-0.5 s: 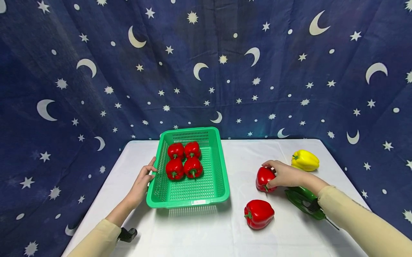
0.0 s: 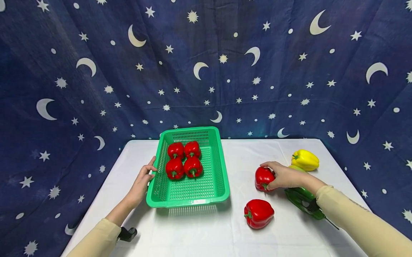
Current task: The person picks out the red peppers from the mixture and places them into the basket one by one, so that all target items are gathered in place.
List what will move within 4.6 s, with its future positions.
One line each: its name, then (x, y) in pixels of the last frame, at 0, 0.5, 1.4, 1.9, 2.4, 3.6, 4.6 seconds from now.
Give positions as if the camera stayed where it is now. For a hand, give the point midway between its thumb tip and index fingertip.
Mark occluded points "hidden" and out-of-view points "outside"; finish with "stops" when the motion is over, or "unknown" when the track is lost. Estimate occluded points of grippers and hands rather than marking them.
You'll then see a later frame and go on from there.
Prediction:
red bell pepper: (265, 179) (265, 180) (265, 179) (265, 180) (265, 180) (255, 156) (214, 154)
right hand: (266, 179) (266, 180) (266, 180) (266, 180) (266, 180) (257, 155) (215, 153)

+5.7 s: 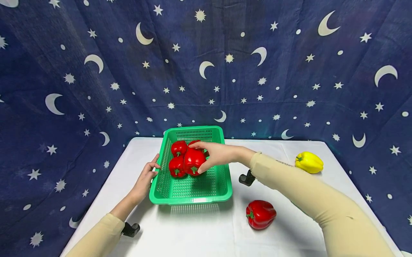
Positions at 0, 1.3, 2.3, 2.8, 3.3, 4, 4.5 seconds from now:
red bell pepper: (194, 161) (178, 181) (177, 187) stops
right hand: (194, 160) (178, 182) (179, 189) (177, 187) (177, 186) (182, 179) (194, 173)

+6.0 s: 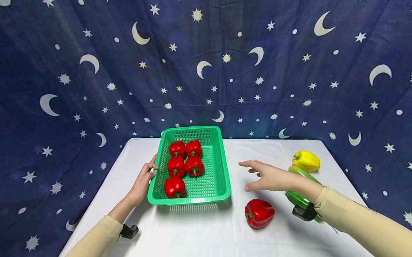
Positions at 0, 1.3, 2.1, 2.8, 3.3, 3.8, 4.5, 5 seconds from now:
red bell pepper: (259, 213) (259, 213) (257, 212) (257, 204) stops
right hand: (243, 176) (257, 205) (257, 208) (257, 201) stops

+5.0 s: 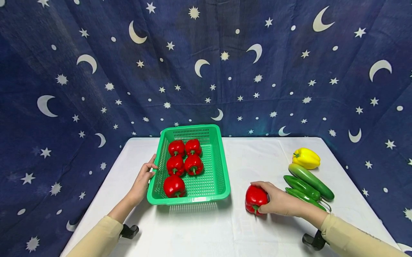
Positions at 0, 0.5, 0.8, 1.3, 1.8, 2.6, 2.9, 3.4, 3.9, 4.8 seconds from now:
red bell pepper: (257, 200) (258, 176) (254, 167) (238, 158) (219, 157) (200, 166) (198, 172) (196, 178) (195, 183) (194, 185)
right hand: (256, 199) (259, 175) (255, 166) (238, 157) (219, 155) (200, 166) (198, 172) (195, 178) (194, 184) (193, 186)

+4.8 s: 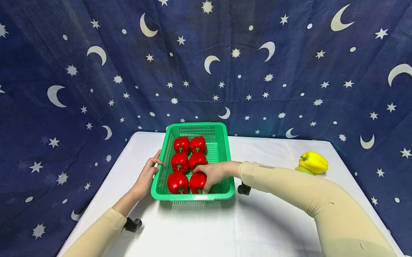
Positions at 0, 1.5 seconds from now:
right hand: (198, 184) (253, 158)

